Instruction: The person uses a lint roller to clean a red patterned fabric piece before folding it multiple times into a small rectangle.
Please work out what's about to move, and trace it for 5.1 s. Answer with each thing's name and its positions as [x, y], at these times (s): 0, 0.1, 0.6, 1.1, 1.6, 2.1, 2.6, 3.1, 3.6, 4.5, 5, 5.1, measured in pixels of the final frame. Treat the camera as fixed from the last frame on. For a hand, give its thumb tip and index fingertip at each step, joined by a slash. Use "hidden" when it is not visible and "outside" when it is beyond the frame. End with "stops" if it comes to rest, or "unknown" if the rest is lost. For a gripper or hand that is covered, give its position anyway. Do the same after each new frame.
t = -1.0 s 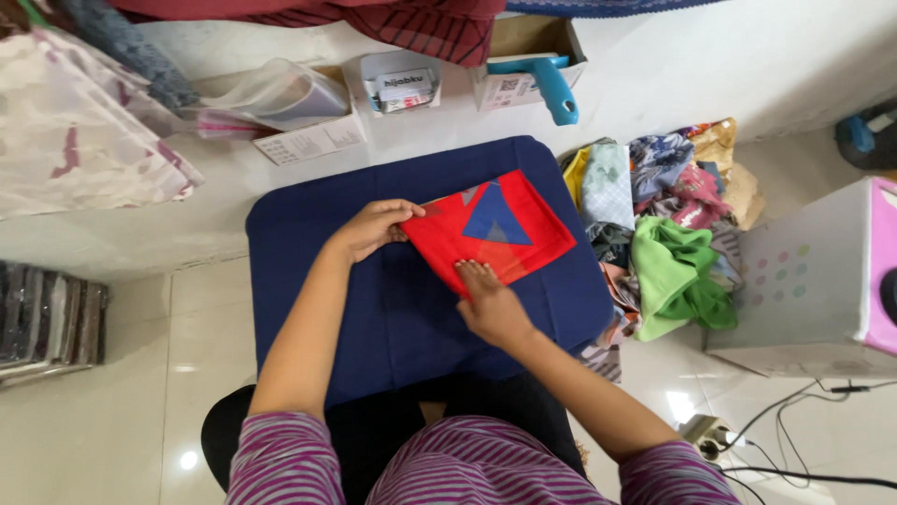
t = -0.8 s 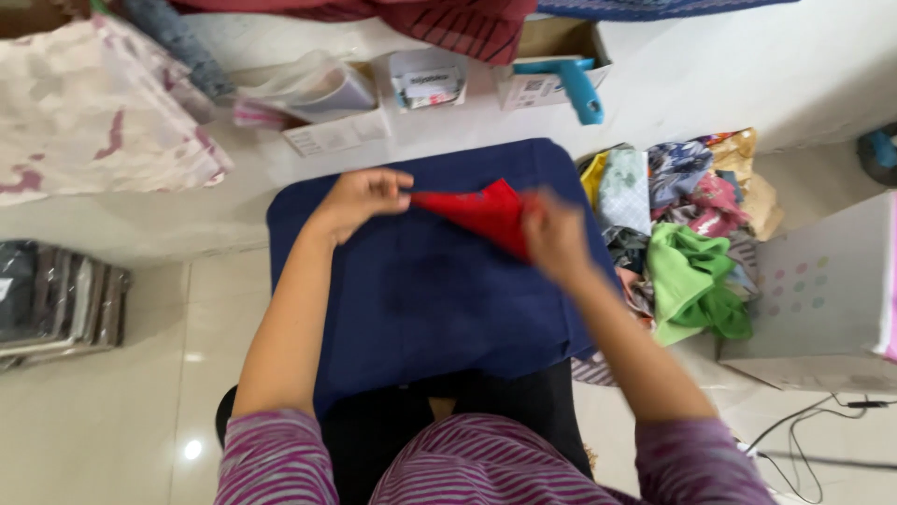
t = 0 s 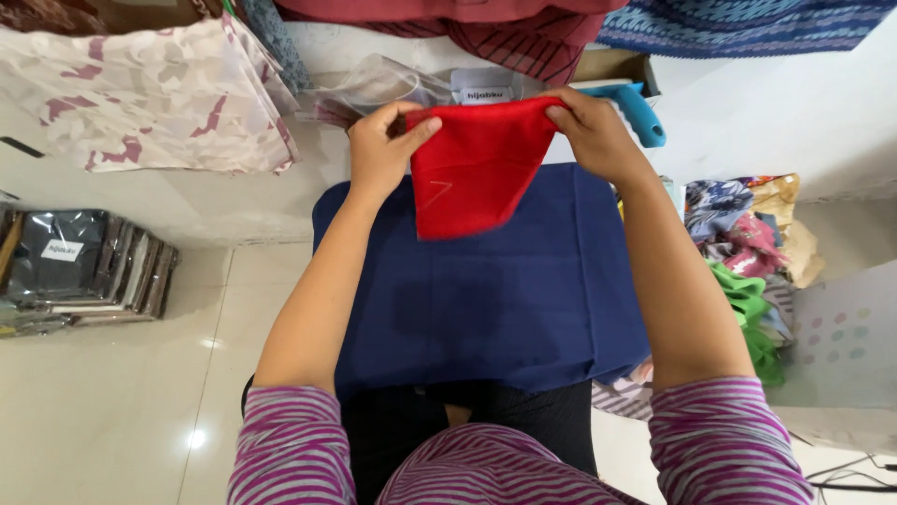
red fabric with blue triangle pattern: [474, 163] [485, 168] [473, 283] [476, 281] [469, 246] [462, 242] [462, 240] [462, 241] [468, 250] [511, 258] [514, 244] [511, 243]
left hand: [440, 125]/[429, 122] [445, 171]/[429, 164] [442, 358]/[457, 347] [438, 367]/[464, 310] [425, 240]/[425, 268] [424, 245]/[418, 251] [430, 241]/[418, 228] [459, 246]/[446, 218] [441, 236]/[434, 221] [481, 286]/[484, 278] [482, 234]/[469, 239] [482, 233]/[470, 239]
right hand: [548, 109]/[536, 113] [549, 144]/[538, 137] [536, 338]/[518, 329] [534, 344]/[500, 312] [507, 216]/[512, 236] [502, 217]/[506, 222] [496, 213]/[510, 202] [469, 241]/[476, 211] [480, 228]/[478, 204] [549, 284]/[555, 276] [550, 240]/[551, 224] [540, 239]/[540, 213]

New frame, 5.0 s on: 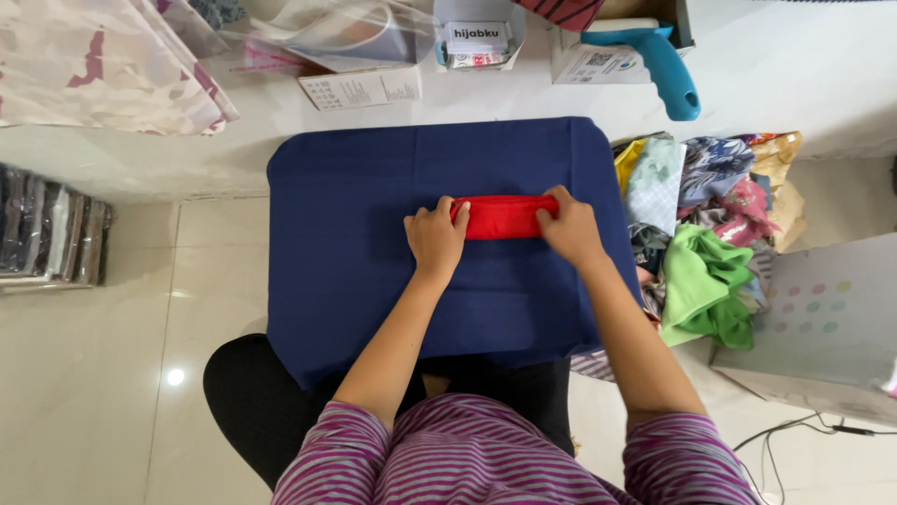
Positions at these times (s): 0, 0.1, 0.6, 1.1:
red fabric with blue triangle pattern: [502, 217] [499, 217] [482, 218] [498, 233]
left hand: [466, 206]/[451, 211] [466, 205]/[452, 211] [476, 209]/[442, 201] [488, 206]/[461, 196]
right hand: [541, 212]/[543, 194] [530, 213]/[533, 183] [488, 215]/[494, 192] [502, 228]/[512, 210]

